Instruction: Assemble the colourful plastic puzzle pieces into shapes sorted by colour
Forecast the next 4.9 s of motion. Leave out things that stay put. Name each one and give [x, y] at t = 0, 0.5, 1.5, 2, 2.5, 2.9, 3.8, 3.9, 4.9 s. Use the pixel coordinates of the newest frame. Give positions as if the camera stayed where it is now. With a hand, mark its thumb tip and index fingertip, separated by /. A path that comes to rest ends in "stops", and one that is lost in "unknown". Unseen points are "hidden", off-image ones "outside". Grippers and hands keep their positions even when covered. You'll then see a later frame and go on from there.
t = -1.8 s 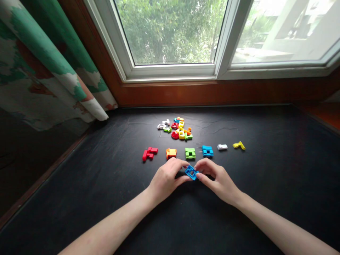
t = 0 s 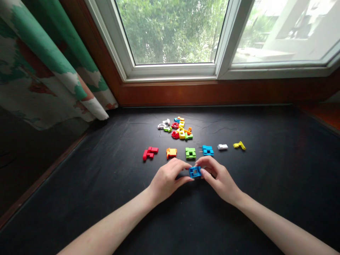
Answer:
blue plastic puzzle piece: [195, 172] [195, 172] [195, 173] [211, 163] [210, 161] [210, 158] hidden hidden [210, 158]
rounded red puzzle piece: [176, 135] [176, 135] [176, 135] [176, 135] [176, 135] [176, 135] [176, 135] [176, 134] [183, 166]
left hand: [193, 178]/[191, 170] [192, 178]/[192, 169] [193, 179]/[192, 173] [193, 180]/[191, 173] [193, 180]/[191, 174] [193, 179]/[192, 174] [176, 137]/[175, 133] [178, 136]/[174, 133] [182, 171]/[183, 162]
right hand: [200, 170]/[197, 167] [200, 170]/[197, 166] [197, 177]/[196, 170] [212, 165]/[207, 161] [210, 162]/[205, 148] [210, 161]/[205, 149] [201, 176]/[194, 177] [202, 176]/[195, 177] [193, 170]/[190, 168]

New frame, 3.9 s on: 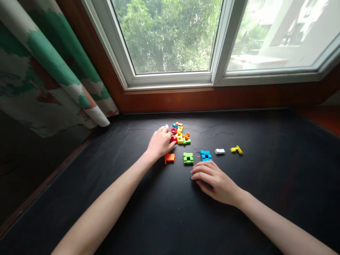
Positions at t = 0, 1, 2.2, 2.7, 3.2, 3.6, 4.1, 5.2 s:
rounded red puzzle piece: [174, 140] [179, 171] [184, 177] stops
left hand: [176, 142]/[172, 138] [180, 176]/[179, 167] [183, 180]/[183, 177] [183, 180]/[183, 177] [183, 180]/[182, 175] [181, 180]/[182, 178] [181, 181]/[182, 181] [181, 179]/[183, 175]
right hand: [198, 180]/[192, 182] [189, 175]/[187, 172] [189, 182]/[186, 178] [190, 181]/[188, 179] [190, 181]/[189, 179] [190, 178]/[190, 175] [189, 181]/[190, 177] [190, 183]/[190, 180]

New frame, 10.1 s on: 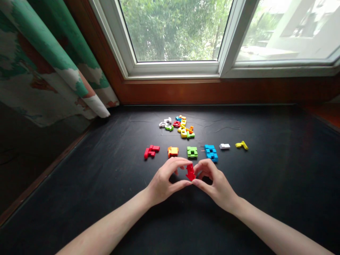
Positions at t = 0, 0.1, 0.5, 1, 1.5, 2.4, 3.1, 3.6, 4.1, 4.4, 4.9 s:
left hand: [190, 183]/[192, 165] [191, 183]/[191, 165] [191, 182]/[189, 166] [190, 179]/[189, 165] [191, 182]/[190, 164] [187, 176]/[193, 165] [187, 178]/[195, 172] [187, 175]/[189, 170] [185, 173]/[188, 167] [186, 173]/[189, 170] [188, 176]/[189, 172]
right hand: [191, 179]/[196, 172] [191, 179]/[196, 172] [191, 179]/[196, 173] [192, 178]/[196, 174] [193, 176]/[195, 174] [197, 171]/[197, 169] [196, 173]/[195, 169] stops

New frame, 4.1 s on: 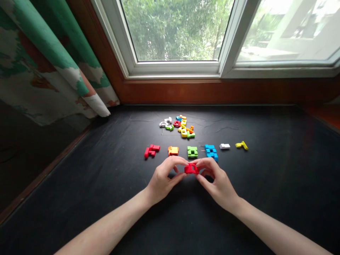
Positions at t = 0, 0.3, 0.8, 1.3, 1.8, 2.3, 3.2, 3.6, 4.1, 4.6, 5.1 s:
rounded red puzzle piece: [191, 169] [191, 169] [192, 171] [195, 171] [195, 170] [194, 170] [189, 180] [156, 168] [154, 162] [152, 159] [153, 159]
left hand: [185, 172]/[188, 167] [186, 173]/[190, 169] [188, 176]/[190, 171] [186, 174]/[187, 168] [188, 173]/[189, 168] [186, 172]/[188, 170] [191, 186]/[189, 178] [155, 171]/[156, 163] [152, 165]/[155, 160] [151, 162]/[155, 156] [154, 162]/[157, 153]
right hand: [197, 174]/[195, 168] [196, 174]/[195, 168] [196, 174]/[193, 168] [197, 176]/[190, 166] [195, 174]/[194, 166] [194, 176]/[193, 168] [195, 174]/[194, 180] [195, 173]/[192, 175] stops

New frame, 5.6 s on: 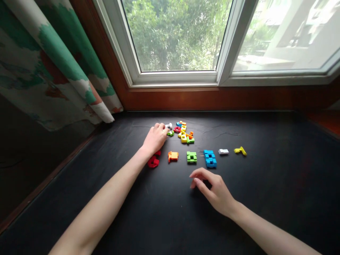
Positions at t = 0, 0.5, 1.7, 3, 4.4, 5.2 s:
small green puzzle piece: [170, 133] [175, 136] [193, 173] [191, 176] stops
left hand: [166, 135]/[169, 133] [172, 138]/[171, 139] [188, 178]/[188, 177] [189, 181]/[191, 175] [190, 178]/[187, 173] [189, 178]/[188, 179]
right hand: [194, 179]/[191, 180] [195, 177]/[191, 178] [196, 176]/[193, 168] [193, 178]/[194, 174] [196, 173]/[196, 171] [193, 178]/[191, 176]

